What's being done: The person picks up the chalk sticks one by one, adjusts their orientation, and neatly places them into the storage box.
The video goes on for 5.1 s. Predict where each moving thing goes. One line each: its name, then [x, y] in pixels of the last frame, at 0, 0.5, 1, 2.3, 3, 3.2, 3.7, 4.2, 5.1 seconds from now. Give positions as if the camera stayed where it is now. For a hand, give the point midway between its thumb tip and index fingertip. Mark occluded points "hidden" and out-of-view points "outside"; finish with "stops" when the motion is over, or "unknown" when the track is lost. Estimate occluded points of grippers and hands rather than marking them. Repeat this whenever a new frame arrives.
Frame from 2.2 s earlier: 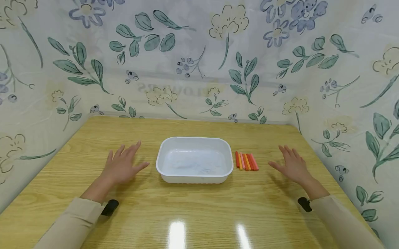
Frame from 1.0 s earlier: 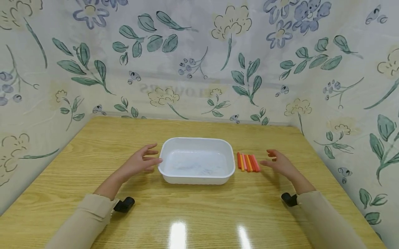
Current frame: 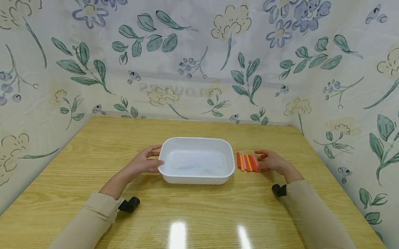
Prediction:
pink chalk stick: [256, 163] [256, 163] [257, 159] [238, 142] [217, 137] [212, 136] [197, 135] [181, 138] [171, 151]
right hand: [244, 159] [243, 161] [245, 157] [227, 137] [206, 133] [202, 132] [187, 132] [172, 135] [161, 152]

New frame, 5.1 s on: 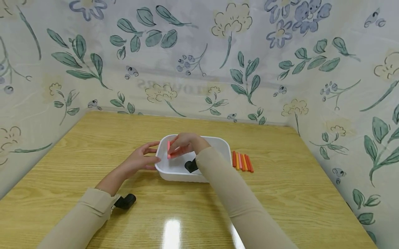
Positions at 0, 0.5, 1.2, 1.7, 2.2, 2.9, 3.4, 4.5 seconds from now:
pink chalk stick: [169, 149] [168, 155] [174, 159] stops
right hand: [158, 150] [158, 157] [160, 150] [162, 138] [174, 132] [201, 137] [218, 145] [238, 155]

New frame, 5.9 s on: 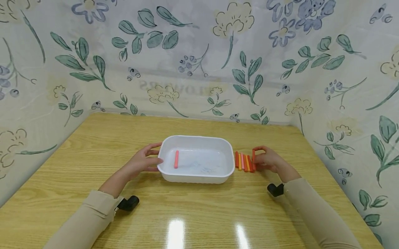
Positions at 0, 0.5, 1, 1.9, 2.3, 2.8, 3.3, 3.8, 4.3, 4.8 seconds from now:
orange chalk stick: [254, 158] [247, 148] [235, 143] [214, 135] [201, 134] [187, 137] [180, 149] [180, 156] [179, 160] [179, 160]
right hand: [242, 154] [236, 145] [225, 138] [204, 131] [192, 130] [177, 135] [170, 149] [169, 157] [170, 154] [170, 138]

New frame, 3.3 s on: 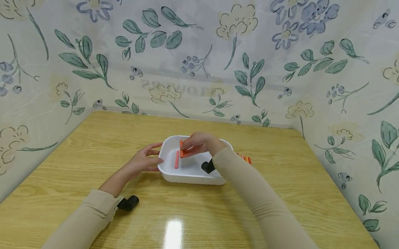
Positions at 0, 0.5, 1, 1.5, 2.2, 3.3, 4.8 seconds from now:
orange chalk stick: [181, 149] [181, 156] [179, 160] stops
right hand: [171, 149] [170, 156] [171, 153] [172, 138] [193, 144] [232, 157] [240, 162]

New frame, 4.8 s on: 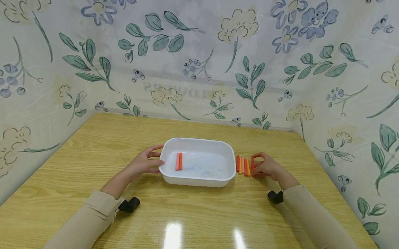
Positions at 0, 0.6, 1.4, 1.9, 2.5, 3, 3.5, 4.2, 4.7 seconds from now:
red chalk stick: [252, 165] [249, 156] [234, 145] [221, 141] [206, 139] [193, 141] [185, 151] [183, 160] [184, 160]
right hand: [240, 163] [238, 153] [224, 141] [211, 137] [196, 137] [182, 139] [175, 152] [175, 161] [177, 147]

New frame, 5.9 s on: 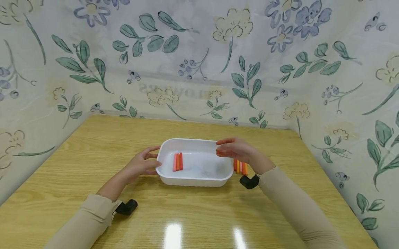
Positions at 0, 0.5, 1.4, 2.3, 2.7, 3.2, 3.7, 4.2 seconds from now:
yellow chalk stick: [246, 169] [246, 169] [246, 169] [245, 165] [246, 163] [246, 158] [239, 150] [229, 145]
right hand: [207, 145] [226, 150] [238, 160] [234, 163] [235, 162] [235, 154] [229, 146] [219, 140]

